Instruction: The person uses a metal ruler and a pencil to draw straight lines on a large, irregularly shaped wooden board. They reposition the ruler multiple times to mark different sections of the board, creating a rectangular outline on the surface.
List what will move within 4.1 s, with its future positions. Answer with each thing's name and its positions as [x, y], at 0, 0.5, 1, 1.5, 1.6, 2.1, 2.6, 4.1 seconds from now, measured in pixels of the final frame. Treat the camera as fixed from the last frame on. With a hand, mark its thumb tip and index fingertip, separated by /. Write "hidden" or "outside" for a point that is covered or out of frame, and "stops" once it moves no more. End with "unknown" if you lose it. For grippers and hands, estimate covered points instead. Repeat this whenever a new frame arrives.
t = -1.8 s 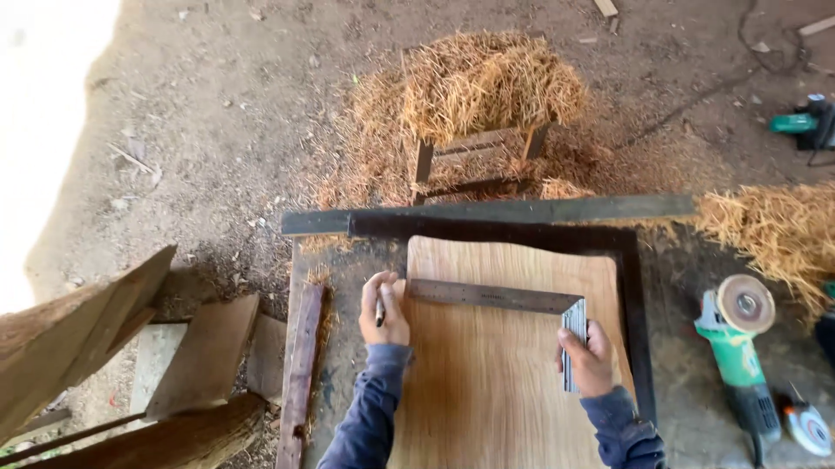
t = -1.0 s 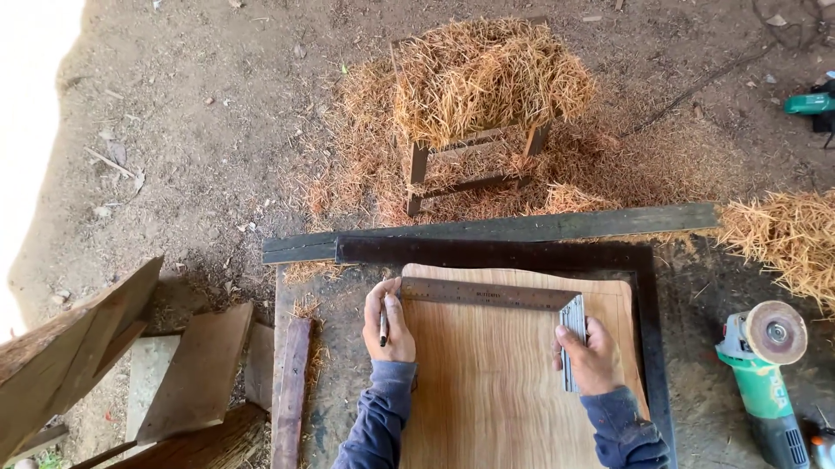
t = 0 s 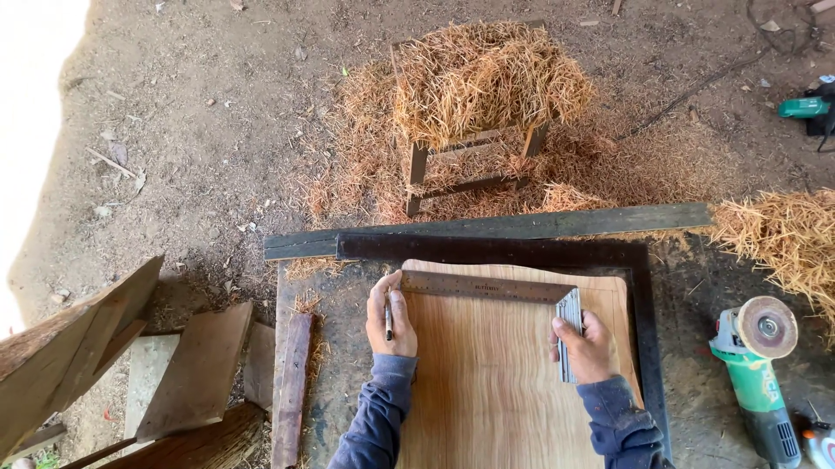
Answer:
small metal try square with silver handle: [506, 289] [505, 287] [502, 287] [502, 286] [502, 287] [503, 288] [533, 360] [678, 410]
silver marking pen with black end: [389, 317] [391, 315] [376, 318] [380, 276] [381, 275] [383, 274] [382, 273] [392, 464]
left hand: [393, 292]/[394, 276] [394, 293]/[395, 275] [381, 292]/[385, 276] [405, 269]/[403, 271] [404, 268]/[403, 270] [406, 269]/[405, 271] [408, 272]/[407, 275] [406, 451]/[399, 426]
right hand: [558, 321]/[558, 322] [556, 318]/[557, 321] [554, 317]/[555, 321] [552, 317]/[554, 319] [553, 317]/[554, 319] [553, 318]/[554, 320] [593, 387]/[594, 388] [666, 463]/[683, 459]

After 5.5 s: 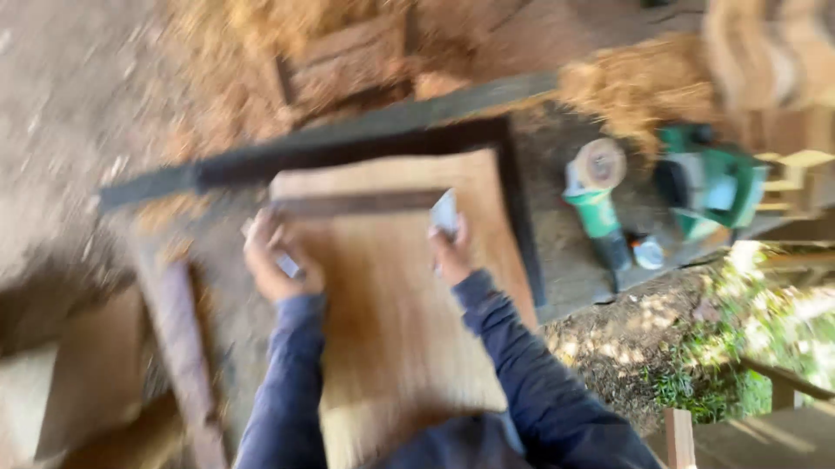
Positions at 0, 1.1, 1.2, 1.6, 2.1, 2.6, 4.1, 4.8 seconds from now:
small metal try square with silver handle: [381, 202] [507, 205] [509, 207] [509, 207] [433, 193] [395, 191] [407, 190] [408, 191]
silver marking pen with black end: [279, 257] [303, 241] [302, 241] [305, 240] [305, 250] [296, 253] [274, 225] [282, 222]
left hand: [284, 241]/[264, 217] [319, 226]/[298, 207] [319, 227]/[298, 207] [320, 227]/[300, 207] [312, 234]/[295, 215] [311, 235]/[285, 219] [294, 203]/[294, 203] [299, 206]/[298, 205]
right hand: [434, 233]/[458, 213] [561, 228]/[562, 227] [563, 230]/[563, 231] [564, 229]/[563, 225] [488, 216]/[489, 204] [458, 217]/[458, 205] [461, 210]/[463, 198] [461, 213]/[464, 206]

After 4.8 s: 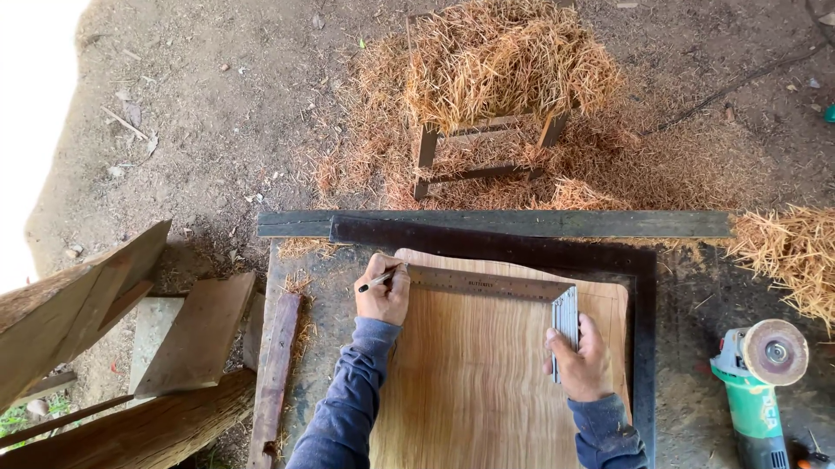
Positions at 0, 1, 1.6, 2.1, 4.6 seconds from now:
small metal try square with silver handle: [504, 287] outside outside outside outside
silver marking pen with black end: [380, 279] outside outside outside hidden
large black L-shaped framing square: [548, 253] [548, 253] [548, 253] [548, 253] [643, 264]
left hand: [400, 269]/[399, 269] outside outside outside unknown
right hand: [551, 332]/[557, 325] outside [605, 404]/[628, 402] [609, 395]/[642, 386] [688, 428]/[700, 420]

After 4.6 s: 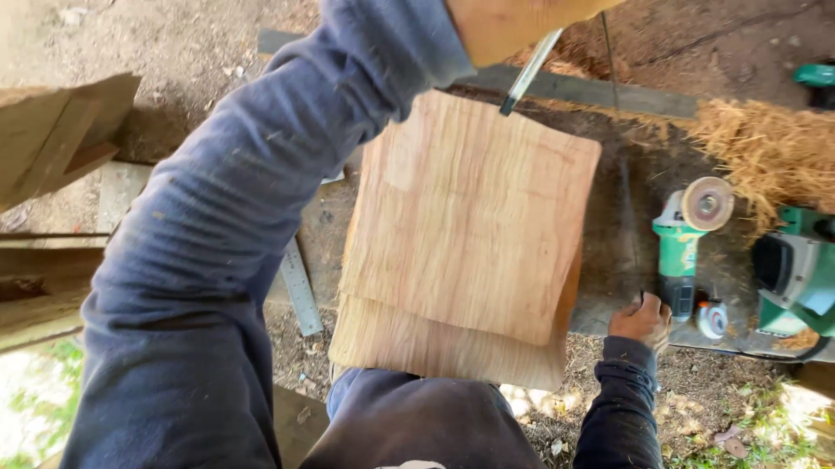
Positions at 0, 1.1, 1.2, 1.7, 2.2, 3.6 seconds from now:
silver marking pen with black end: hidden hidden [479, 174] [416, 334] [420, 348] [412, 358]
large black L-shaped framing square: [622, 169] [411, 226] [411, 241] [387, 226] [404, 211] [402, 210]
right hand: [636, 304]/[646, 298] [541, 371]/[553, 375] [544, 369]/[553, 374] [526, 372]/[542, 342] [510, 375]/[552, 328] [399, 217]/[410, 160]

